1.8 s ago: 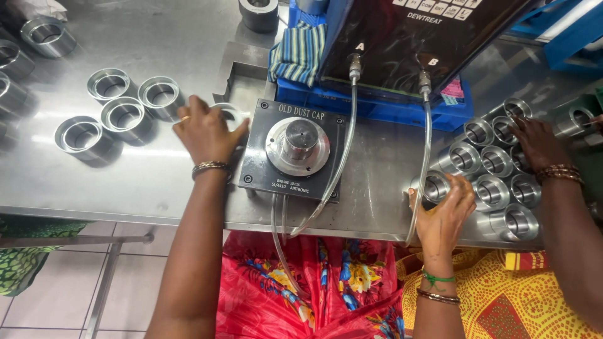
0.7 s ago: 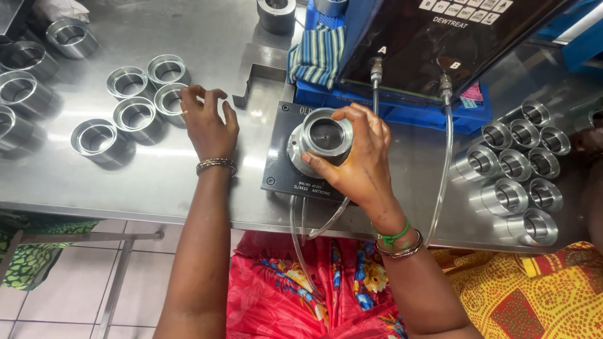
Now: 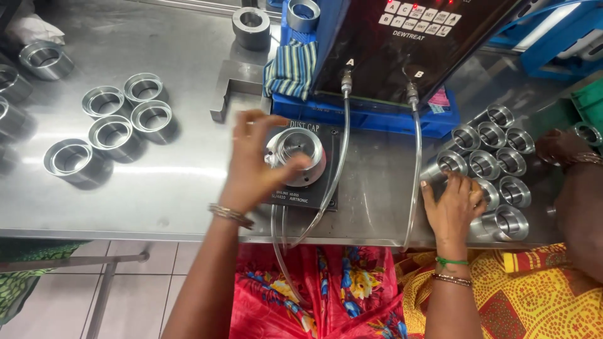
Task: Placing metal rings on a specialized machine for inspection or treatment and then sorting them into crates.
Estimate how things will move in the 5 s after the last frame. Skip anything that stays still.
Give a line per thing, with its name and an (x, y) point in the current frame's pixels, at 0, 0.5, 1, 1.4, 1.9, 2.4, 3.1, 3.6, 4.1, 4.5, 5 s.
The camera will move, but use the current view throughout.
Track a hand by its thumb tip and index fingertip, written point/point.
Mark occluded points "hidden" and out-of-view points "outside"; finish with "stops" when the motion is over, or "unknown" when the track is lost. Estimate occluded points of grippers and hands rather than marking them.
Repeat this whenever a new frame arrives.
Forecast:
shiny steel ring: (298, 152) (298, 152) (303, 148) (219, 108) (233, 120) (236, 102) (237, 100) (236, 112) (184, 126) (136, 138) (143, 139)
shiny steel ring: (448, 167) (440, 173) (438, 175) (437, 175) (437, 172) (437, 172) (436, 174) (437, 172) (429, 181) (429, 188) (373, 150)
left hand: (312, 165)/(283, 122) (280, 165)/(252, 122) (324, 176)/(305, 127) (250, 123)/(218, 106) (240, 142)/(226, 129) (232, 125)/(231, 114) (247, 130)/(241, 107) (248, 128)/(240, 122) (184, 131)/(168, 132) (187, 129)/(187, 113) (209, 124)/(206, 116)
right hand: (421, 185)/(447, 174) (421, 185)/(437, 184) (420, 186)/(434, 185) (418, 186)/(433, 185) (418, 185)/(433, 187) (417, 185)/(432, 186) (416, 187)/(431, 187) (417, 186)/(433, 186) (409, 194)/(428, 195) (407, 196)/(440, 183) (349, 168)/(388, 139)

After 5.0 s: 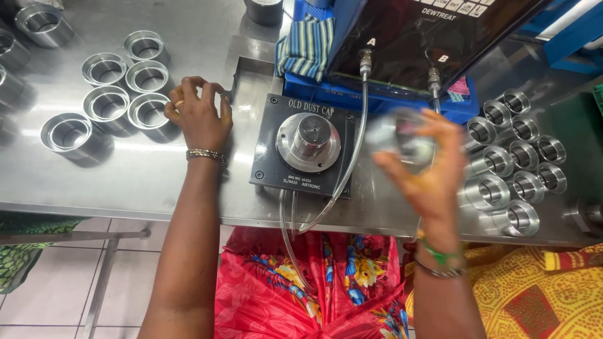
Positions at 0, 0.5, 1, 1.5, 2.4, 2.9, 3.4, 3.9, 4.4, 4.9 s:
shiny steel ring: (402, 138) (314, 137) (327, 138) (319, 140) (234, 101) (254, 103) (258, 79) (257, 91) (174, 137) (127, 144)
shiny steel ring: (485, 193) (485, 193) (492, 193) (454, 199) (455, 198) (458, 196) (458, 193) (456, 195) (457, 193) (462, 196)
blue striped cloth: (303, 48) (303, 48) (303, 48) (303, 48) (303, 48) (303, 48) (303, 48) (303, 48) (303, 48) (320, 47)
left hand: (225, 102)/(222, 94) (227, 97)/(221, 92) (355, 165)/(328, 111) (318, 171)/(296, 120) (261, 115)/(232, 96) (259, 128)/(242, 100) (260, 103)/(251, 84) (268, 112)/(258, 103) (202, 145)/(177, 143) (311, 82)/(313, 39)
right hand: (375, 156)/(418, 128) (313, 164)/(354, 103) (464, 200)/(484, 199) (435, 194)/(455, 189) (444, 191)/(459, 186) (443, 189)/(458, 184) (443, 187)/(456, 185) (443, 189)/(456, 186) (443, 188)/(455, 185) (447, 189)/(459, 187)

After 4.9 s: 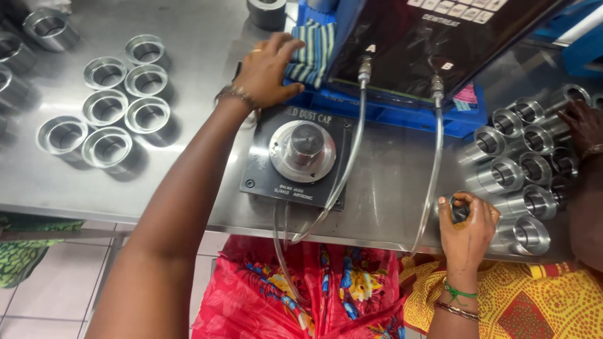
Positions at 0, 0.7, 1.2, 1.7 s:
blue striped cloth: (312, 54) (278, 111) (289, 172) (290, 77)
left hand: (301, 90)/(303, 47) (282, 141)/(291, 116) (315, 207)/(311, 178) (320, 120)/(326, 89)

